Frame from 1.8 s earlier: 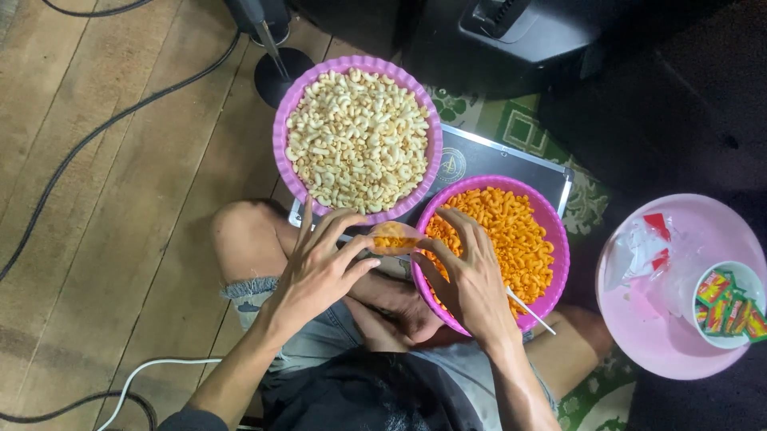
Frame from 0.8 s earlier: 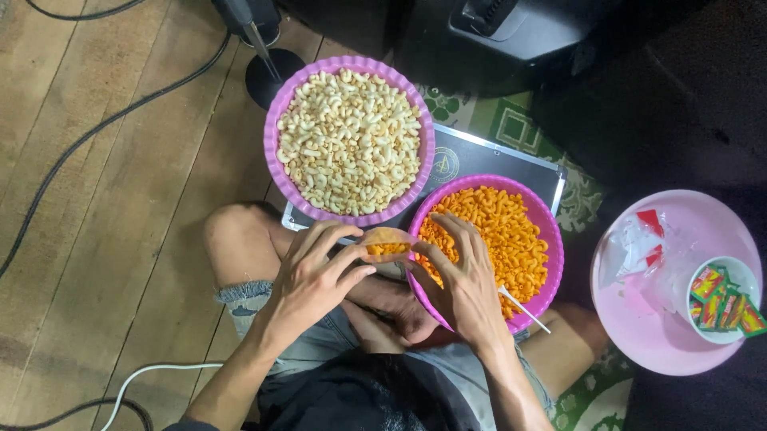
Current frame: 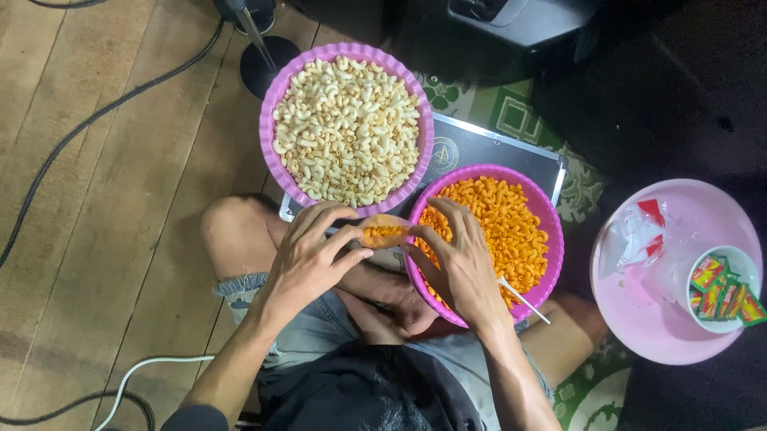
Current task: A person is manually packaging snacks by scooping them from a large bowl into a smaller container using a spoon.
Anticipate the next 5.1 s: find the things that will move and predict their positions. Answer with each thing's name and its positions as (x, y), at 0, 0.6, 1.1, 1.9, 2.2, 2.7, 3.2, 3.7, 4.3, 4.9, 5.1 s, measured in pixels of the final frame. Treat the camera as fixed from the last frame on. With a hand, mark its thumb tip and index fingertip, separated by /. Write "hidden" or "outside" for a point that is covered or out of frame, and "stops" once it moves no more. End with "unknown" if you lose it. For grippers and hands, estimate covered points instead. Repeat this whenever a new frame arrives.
left hand: (366, 250)/(358, 237) (368, 259)/(358, 244) (369, 260)/(361, 246) (368, 256)/(360, 245) (358, 255)/(357, 242) (357, 258)/(359, 238) (356, 260)/(362, 239) (358, 260)/(363, 241) (362, 265)/(365, 245) (368, 255)/(365, 242) (366, 252)/(366, 237)

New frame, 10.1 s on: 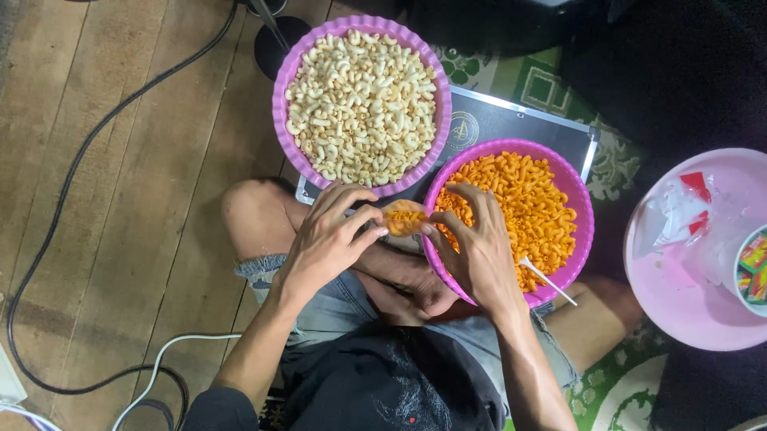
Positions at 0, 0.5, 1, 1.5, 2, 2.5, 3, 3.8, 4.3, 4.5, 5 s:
small clear plastic bag of orange snacks: (404, 217) (403, 217) (404, 215) (406, 216) (405, 217) (403, 214) (404, 215) (402, 217) (410, 223) (432, 243) (453, 308)
left hand: (381, 230)/(377, 222) (385, 236)/(377, 223) (384, 235)/(379, 222) (387, 235)/(382, 220) (384, 234)/(382, 221) (379, 234)/(376, 221) (380, 232)/(376, 220) (380, 235)/(375, 221) (387, 233)/(388, 230) (412, 266)/(416, 264) (446, 329)/(459, 328)
right hand: (423, 230)/(434, 224) (419, 233)/(433, 221) (424, 229)/(435, 219) (431, 231)/(439, 223) (431, 234)/(436, 223) (424, 235)/(432, 220) (423, 236)/(431, 222) (428, 235)/(435, 221) (435, 244)/(439, 231) (456, 280)/(465, 248) (449, 345)/(428, 280)

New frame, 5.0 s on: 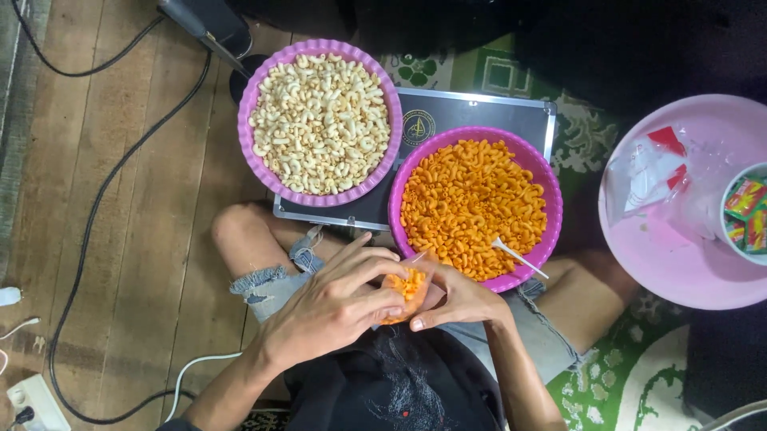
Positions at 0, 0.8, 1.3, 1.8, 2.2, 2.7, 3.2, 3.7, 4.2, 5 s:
small clear plastic bag of orange snacks: (406, 290) (418, 304) (414, 310) (391, 289) (383, 279) (383, 275) (386, 270) (381, 269) (363, 256) (303, 227)
white plastic spoon: (516, 256) (516, 256) (516, 256) (516, 256) (516, 256) (516, 256) (516, 256) (516, 256) (516, 255) (528, 245)
left hand: (392, 307)/(400, 304) (402, 352)/(400, 255) (405, 339)/(405, 274) (398, 320)/(388, 261) (397, 302)/(381, 252) (402, 299)/(381, 250) (397, 291)/(377, 243) (394, 289)/(368, 242) (381, 272)/(351, 234) (333, 237)/(289, 218)
right hand: (411, 327)/(392, 269) (413, 334)/(412, 274) (412, 336)/(414, 278) (416, 321)/(430, 263) (372, 325)/(389, 285) (370, 329)/(390, 308) (371, 306)/(387, 292) (457, 274)/(457, 254) (513, 262)/(518, 255) (553, 252)/(540, 245)

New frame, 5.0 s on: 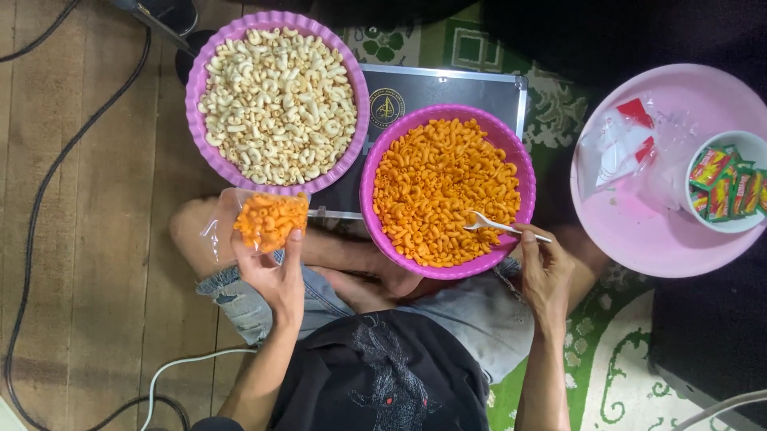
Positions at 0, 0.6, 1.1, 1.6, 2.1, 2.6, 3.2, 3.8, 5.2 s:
small clear plastic bag of orange snacks: (266, 223) (300, 237) (305, 235) (283, 226) (286, 228) (390, 274) (347, 244) (324, 232) (396, 265)
white plastic spoon: (503, 227) (506, 227) (504, 225) (503, 230) (509, 227) (496, 265) (505, 227) (495, 227) (427, 269)
left hand: (300, 231)/(251, 213) (333, 253)/(292, 227) (329, 256)/(290, 229) (314, 243)/(264, 219) (318, 244)/(274, 224) (400, 296)/(384, 254) (364, 266)/(335, 231) (345, 254)/(307, 221) (402, 289)/(387, 243)
right hand: (528, 233)/(515, 227) (531, 230)/(519, 226) (533, 231)/(525, 227) (533, 231)/(523, 232) (544, 230)/(533, 229) (543, 278)/(536, 270) (541, 236)/(531, 231) (521, 227)/(510, 226) (465, 290)/(455, 278)

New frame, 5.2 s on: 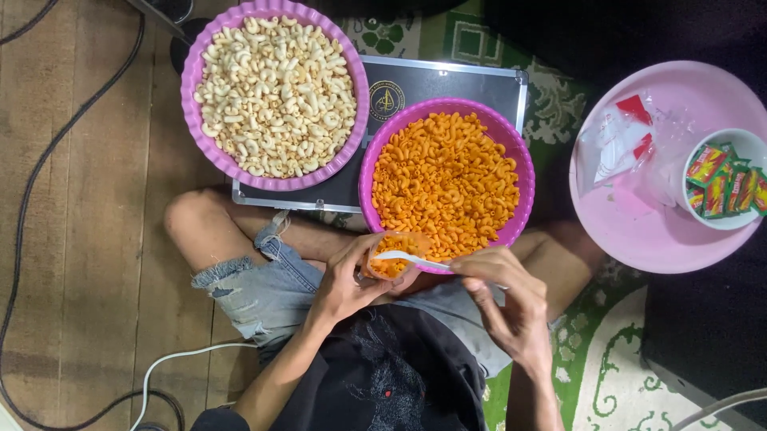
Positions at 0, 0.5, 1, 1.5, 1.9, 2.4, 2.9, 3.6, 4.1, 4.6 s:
small clear plastic bag of orange snacks: (394, 259) (390, 257) (358, 231) (364, 254) (287, 210) (294, 218) (389, 259) (395, 259) stops
white plastic spoon: (427, 262) (425, 262) (488, 233) (490, 223) (499, 228) (509, 226) (474, 256) (439, 275) (440, 280) (429, 268)
left hand: (401, 283)/(385, 237) (392, 282)/(382, 235) (369, 253)/(343, 217) (373, 271)/(354, 229) (318, 227)/(263, 199) (322, 235)/(271, 209) (397, 281)/(380, 241) (399, 280)/(384, 236) stops
right hand: (464, 284)/(454, 272) (457, 281)/(446, 270) (532, 250)/(516, 243) (510, 226)/(502, 226) (532, 229)/(518, 230) (552, 228)/(534, 226) (520, 270)/(510, 261) (474, 302)/(463, 287) (476, 303)/(469, 286) (459, 290)/(453, 277)

